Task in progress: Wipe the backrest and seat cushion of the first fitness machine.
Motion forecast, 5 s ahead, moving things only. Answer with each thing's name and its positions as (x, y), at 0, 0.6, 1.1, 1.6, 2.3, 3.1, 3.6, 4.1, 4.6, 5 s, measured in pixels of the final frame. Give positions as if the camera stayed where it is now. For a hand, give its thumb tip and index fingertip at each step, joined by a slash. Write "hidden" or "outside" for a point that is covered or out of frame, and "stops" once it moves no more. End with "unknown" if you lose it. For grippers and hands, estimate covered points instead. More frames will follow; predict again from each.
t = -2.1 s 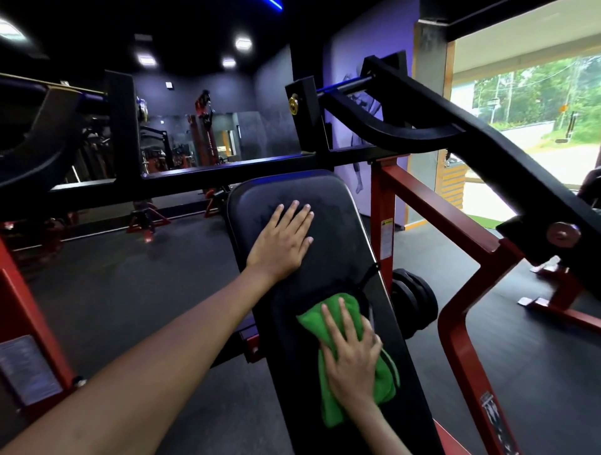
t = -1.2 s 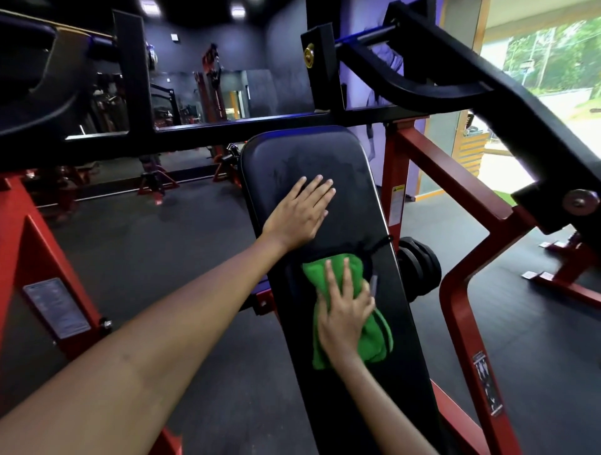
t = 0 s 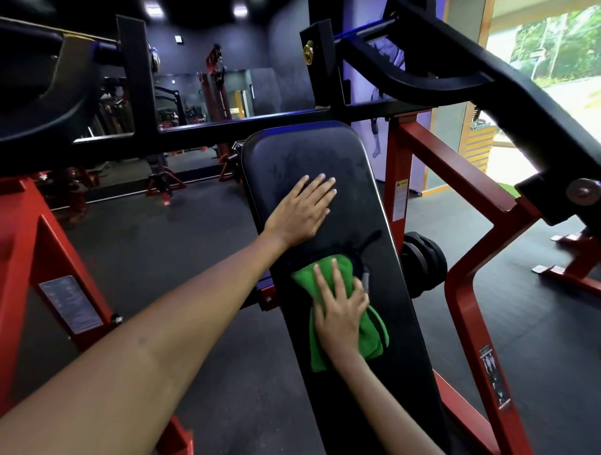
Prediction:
green cleaning cloth: (338, 312) (365, 316) (381, 346) (386, 366) (384, 354) (376, 407) (359, 411) (344, 415) (372, 421) (374, 419)
left hand: (325, 207)/(328, 186) (337, 226)/(339, 202) (350, 275)/(353, 250) (350, 275)/(353, 251) (355, 291)/(356, 262) (362, 308)/(364, 278) (364, 311)/(367, 286) (364, 313)/(365, 285) (367, 318)/(362, 287) (355, 302)/(348, 269)
right hand: (316, 299)/(316, 265) (350, 293)/(363, 267) (378, 314)/(395, 299) (384, 335)/(400, 318) (373, 328)/(387, 307) (361, 386)/(368, 356) (343, 395)/(348, 360) (328, 403)/(331, 367) (360, 399)/(370, 368) (367, 389)/(379, 359)

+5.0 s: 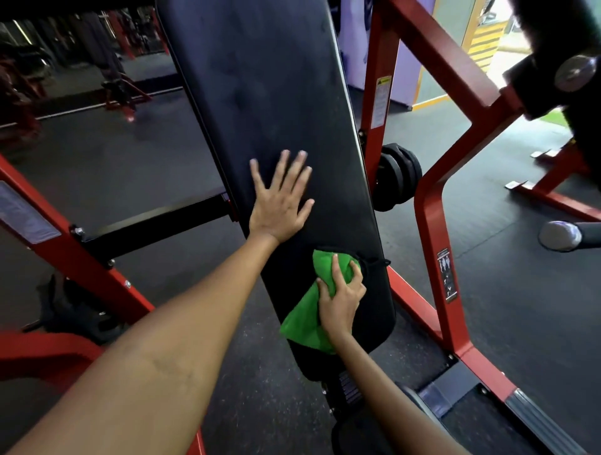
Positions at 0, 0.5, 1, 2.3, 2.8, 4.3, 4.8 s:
green cleaning cloth: (324, 301) (354, 283) (344, 285) (374, 314) (368, 317) (343, 323) (312, 298)
left hand: (309, 196)/(303, 162) (305, 214)/(287, 183) (290, 254)/(266, 235) (326, 321)/(306, 295) (315, 320)/(305, 295) (297, 353)/(283, 319) (330, 328)/(278, 321)
right hand: (320, 278)/(333, 252) (346, 263)/(353, 235) (332, 274)/(331, 247) (363, 303)/(362, 281) (364, 312)/(356, 288) (338, 322)/(313, 305) (297, 301)/(270, 298)

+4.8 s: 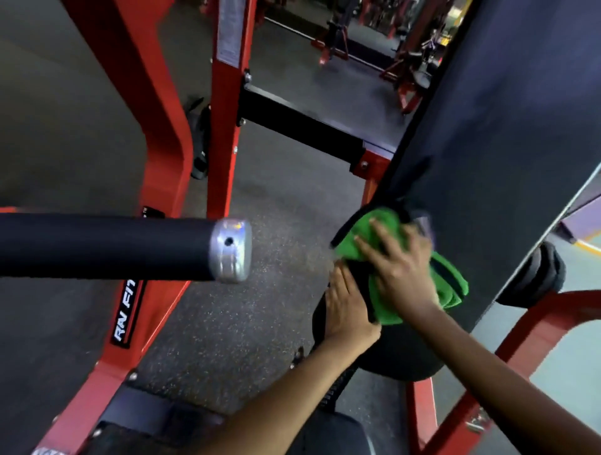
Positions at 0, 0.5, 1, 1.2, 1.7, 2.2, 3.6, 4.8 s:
green cleaning cloth: (399, 265) (405, 237) (430, 189) (452, 149) (464, 125) (457, 132) outside outside
left hand: (381, 311)/(341, 260) (391, 315)/(336, 253) (415, 271)/(347, 217) (412, 254)/(350, 205) (429, 226)/(376, 179) (427, 229)/(375, 180) (490, 107)/(436, 62) outside
right hand: (381, 257)/(361, 230) (361, 253)/(358, 232) (386, 201)/(385, 176) (396, 164)/(402, 143) (420, 150)/(413, 119) (429, 162)/(420, 142) outside outside

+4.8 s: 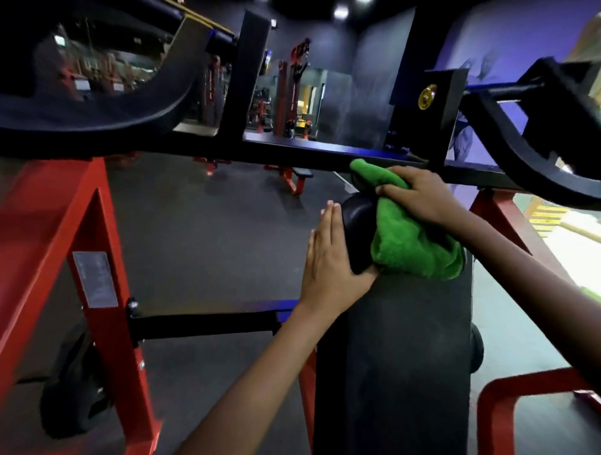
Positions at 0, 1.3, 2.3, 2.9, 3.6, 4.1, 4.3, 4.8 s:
green cleaning cloth: (410, 225) (453, 239) (457, 306) (455, 338) (456, 414) outside outside outside
left hand: (380, 260)/(333, 198) (423, 234)/(401, 179) (462, 253)/(452, 230) (481, 282)/(462, 252) (518, 402)/(481, 336) (525, 441)/(485, 364) outside/(484, 384) outside/(482, 422)
right hand: (369, 188)/(373, 172) (432, 187)/(434, 180) (477, 262)/(492, 254) (481, 290)/(487, 282) (478, 370)/(479, 361) (476, 406)/(478, 395) (467, 417)/(475, 403) outside

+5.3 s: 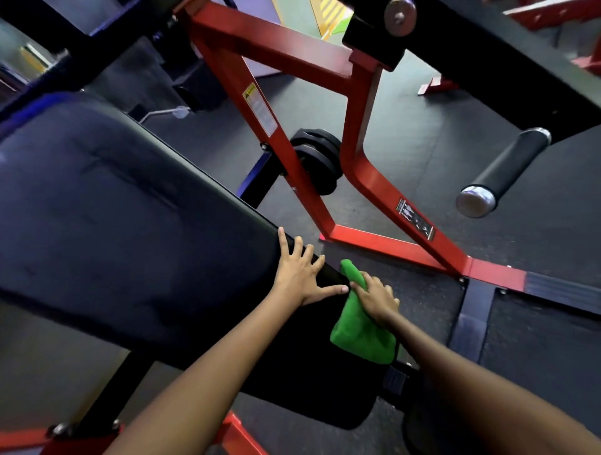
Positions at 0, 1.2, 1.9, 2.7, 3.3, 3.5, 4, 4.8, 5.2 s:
green cleaning cloth: (363, 317) (366, 327) (375, 340) (415, 410) outside outside outside outside outside
left hand: (348, 287)/(325, 249) (365, 328)/(344, 275) (363, 345)/(342, 315) (422, 428)/(413, 430) outside outside outside outside outside
right hand: (351, 281)/(357, 272) (360, 295)/(363, 279) (370, 321)/(376, 299) (409, 375)/(422, 353) outside outside outside outside outside

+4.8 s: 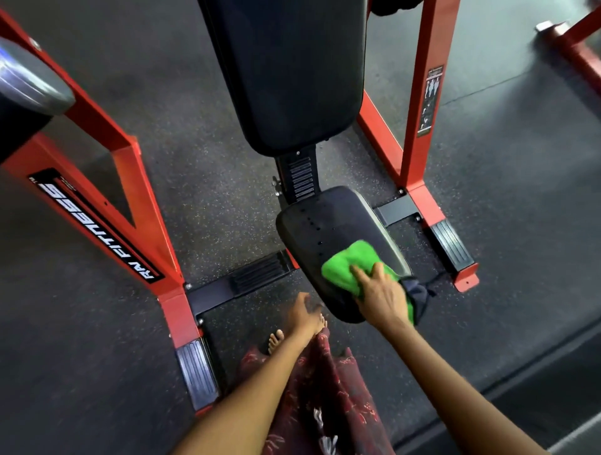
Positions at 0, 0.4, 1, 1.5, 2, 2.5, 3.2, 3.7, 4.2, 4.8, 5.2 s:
green cleaning cloth: (373, 280) (367, 291) (372, 296) (374, 288) (382, 268) (385, 253) (361, 245) (344, 256) (342, 239) (344, 233) (353, 227)
left hand: (321, 305)/(310, 299) (328, 311)/(318, 286) (353, 323)/(311, 269) (363, 315)/(309, 269) (328, 274)/(307, 270) (326, 275)/(309, 271) (342, 271)/(301, 270) (344, 262)/(292, 280) (339, 263)/(302, 272) (337, 265)/(301, 270) (344, 263)/(300, 266)
right hand: (354, 294)/(354, 263) (330, 313)/(340, 284) (348, 305)/(344, 289) (347, 291)/(346, 278) (355, 270)/(351, 249) (361, 251)/(359, 235) (336, 251)/(325, 233) (327, 270)/(308, 260) (322, 248)/(307, 236) (326, 242)/(310, 230) (334, 232)/(322, 219)

